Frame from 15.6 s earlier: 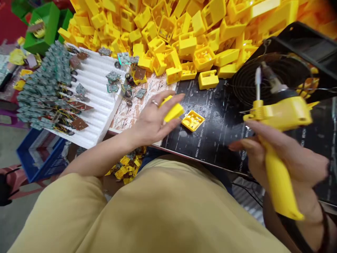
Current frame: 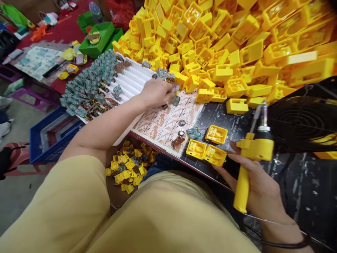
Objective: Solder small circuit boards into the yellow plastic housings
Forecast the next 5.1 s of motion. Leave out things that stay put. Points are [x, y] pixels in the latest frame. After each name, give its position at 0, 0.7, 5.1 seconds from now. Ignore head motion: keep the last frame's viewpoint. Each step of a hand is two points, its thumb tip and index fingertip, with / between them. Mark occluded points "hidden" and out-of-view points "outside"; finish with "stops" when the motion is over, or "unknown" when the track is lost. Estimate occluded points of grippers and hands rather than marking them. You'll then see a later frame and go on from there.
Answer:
small green circuit board: [174, 100] hidden [185, 113]
left hand: [170, 94]/[166, 94] [210, 133]/[206, 133] [202, 150]/[199, 151]

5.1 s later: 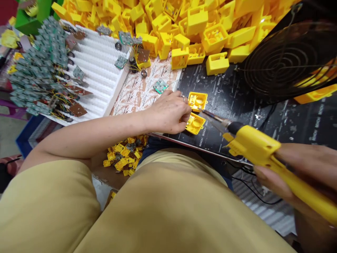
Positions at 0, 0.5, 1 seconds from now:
yellow plastic housing: [180, 58] [183, 68] [186, 81]
left hand: [182, 122]/[180, 125] [179, 63]/[186, 62] [169, 84]/[172, 83]

